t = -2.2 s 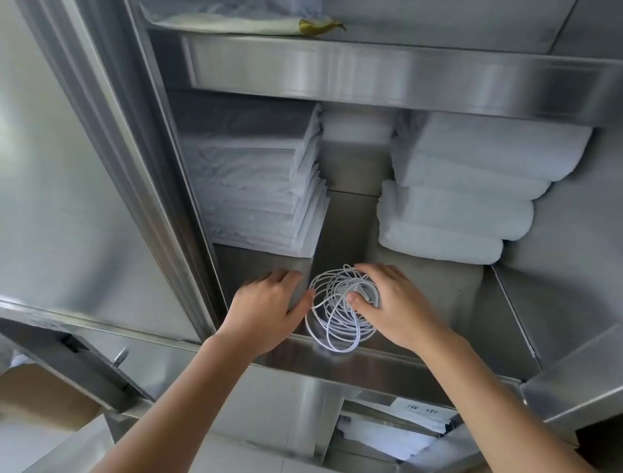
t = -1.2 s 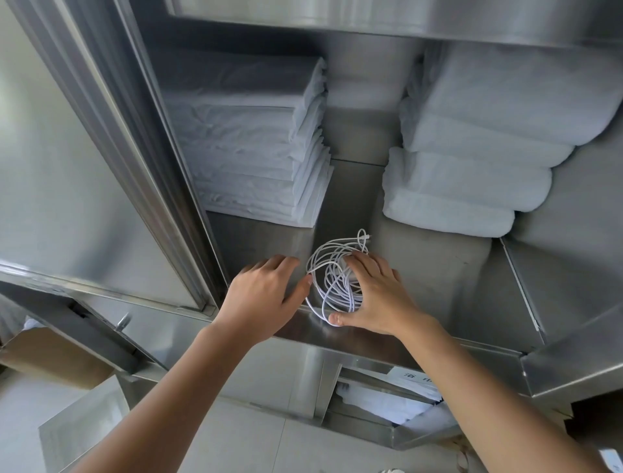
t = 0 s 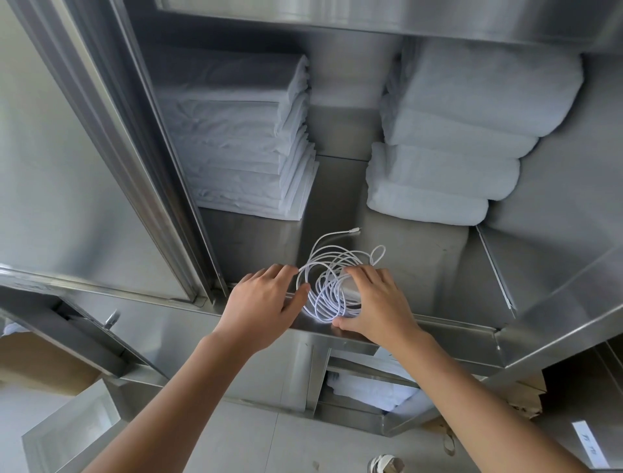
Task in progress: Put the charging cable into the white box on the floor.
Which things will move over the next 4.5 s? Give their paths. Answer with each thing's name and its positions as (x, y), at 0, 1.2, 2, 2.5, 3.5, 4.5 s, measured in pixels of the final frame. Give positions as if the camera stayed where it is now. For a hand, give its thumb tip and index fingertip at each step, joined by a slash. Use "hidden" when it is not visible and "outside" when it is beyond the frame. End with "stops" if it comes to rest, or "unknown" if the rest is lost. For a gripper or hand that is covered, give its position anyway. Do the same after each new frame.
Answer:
white charging cable with plug: (331, 281) (355, 236) (351, 212) (335, 264) hidden hidden
left hand: (308, 285)/(296, 273) (319, 223)/(307, 214) (302, 214)/(293, 207) (277, 294)/(258, 290) unknown
right hand: (332, 321)/(345, 272) (366, 228)/(374, 235) (362, 204)/(370, 209) (346, 262)/(349, 254) unknown

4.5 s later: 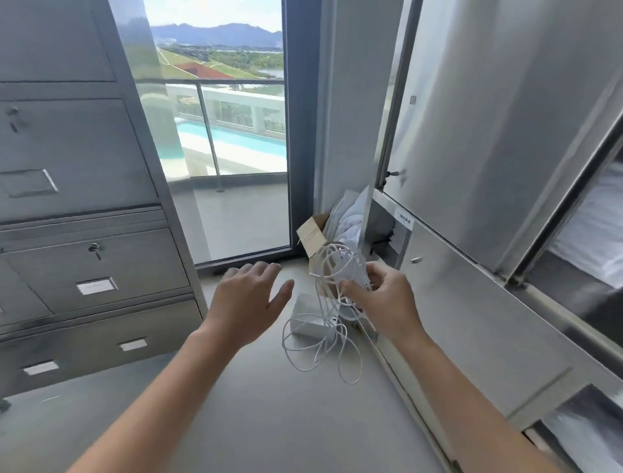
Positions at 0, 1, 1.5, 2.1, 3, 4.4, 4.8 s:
white charging cable with plug: (336, 293) (329, 208) (321, 190) (316, 199) (322, 262) (321, 280) (315, 285)
left hand: (289, 283)/(276, 277) (306, 205)/(298, 210) (305, 188)/(299, 195) (302, 196)/(297, 201) (306, 265)/(303, 269) (310, 276)/(309, 279) (305, 285)/(303, 288)
right hand: (340, 282)/(349, 280) (329, 201)/(335, 205) (323, 188)/(327, 190) (317, 196)/(321, 201) (322, 260)/(324, 265) (321, 281)/(323, 280) (316, 286)/(318, 284)

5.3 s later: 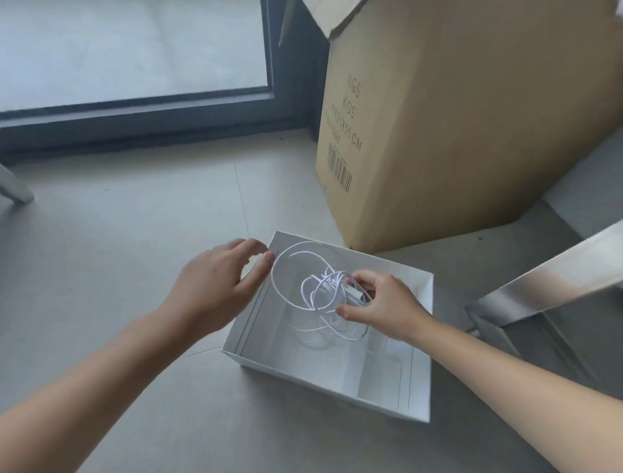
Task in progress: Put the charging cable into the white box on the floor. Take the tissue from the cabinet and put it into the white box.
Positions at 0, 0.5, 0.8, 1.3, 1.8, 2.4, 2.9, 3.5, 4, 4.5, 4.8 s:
white charging cable with plug: (326, 295) (319, 305) (321, 310) (327, 303) (327, 303) (327, 303) (327, 303) (327, 303) hidden hidden hidden
left hand: (270, 255)/(269, 257) (283, 280)/(279, 273) (292, 290)/(288, 283) (297, 293)/(292, 287) (295, 303)/(290, 294) (297, 284)/(288, 278) (317, 37)/(292, 73) unknown
right hand: (336, 310)/(346, 295) (328, 315)/(327, 279) (322, 330)/(323, 280) (326, 329)/(316, 296) (320, 332)/(311, 290) (318, 292)/(317, 263) (354, 31)/outside unknown

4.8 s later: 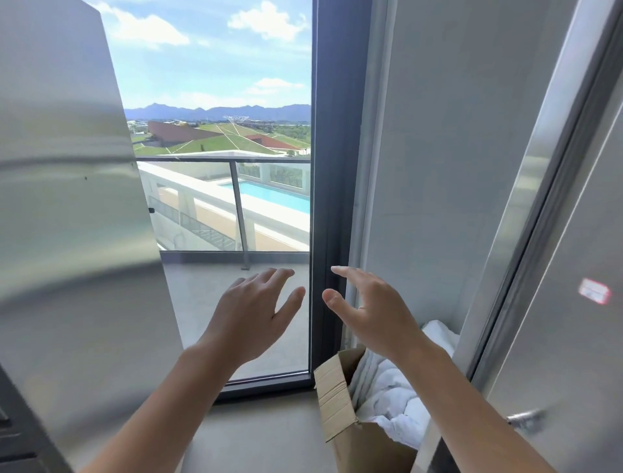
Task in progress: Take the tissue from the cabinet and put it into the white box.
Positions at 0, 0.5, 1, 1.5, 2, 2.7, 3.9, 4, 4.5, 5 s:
left hand: (301, 290)/(293, 277) (431, 319)/(430, 303) outside unknown
right hand: (323, 289)/(330, 265) (450, 334)/(472, 310) unknown

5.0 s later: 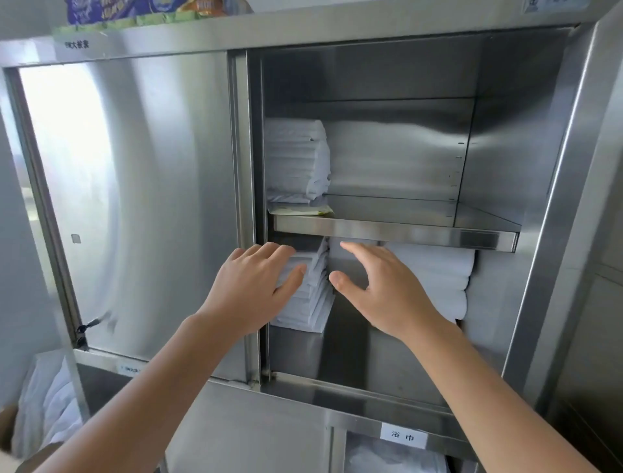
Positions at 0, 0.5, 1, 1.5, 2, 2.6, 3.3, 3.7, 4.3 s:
pale yellow tissue pack: (300, 209) (300, 209) (300, 209) (293, 212) (312, 213) (284, 242) (91, 317) outside outside
left hand: (301, 267)/(290, 257) (275, 270)/(265, 264) (268, 225)/(263, 219) (269, 220)/(264, 216) (295, 225)/(291, 225) (266, 261)/(258, 259) (35, 348)/(40, 353) outside outside
right hand: (335, 270)/(343, 240) (302, 279)/(310, 250) (290, 215)/(298, 192) (299, 222)/(300, 209) (327, 217)/(327, 213) (296, 244)/(296, 241) (109, 312)/(111, 312) outside outside

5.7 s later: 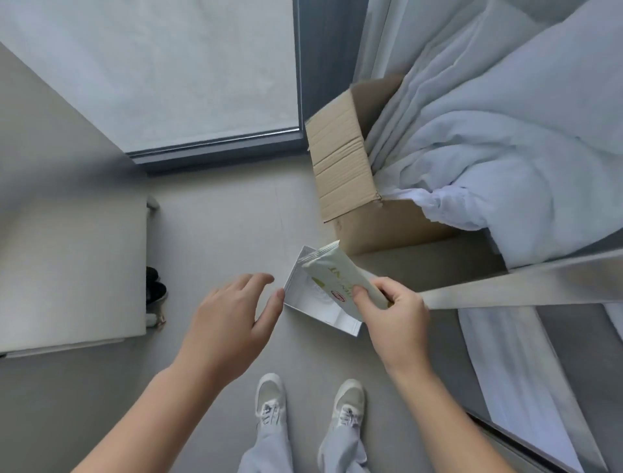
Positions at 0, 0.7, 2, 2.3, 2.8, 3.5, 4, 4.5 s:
pale yellow tissue pack: (341, 279) (338, 298) (329, 249) (313, 245) (317, 276) (313, 307) (310, 309) (314, 305)
left hand: (281, 291)/(274, 280) (303, 311)/(298, 308) (308, 265)/(304, 257) (299, 266)/(295, 257) (292, 274)/(290, 266) (299, 280)/(298, 272) stops
right hand: (359, 289)/(358, 293) (348, 304)/(349, 312) (336, 252)/(335, 256) (318, 247)/(320, 250) (322, 280)/(323, 280) (315, 304)/(317, 307) (310, 307)/(309, 303) (316, 299)/(314, 290)

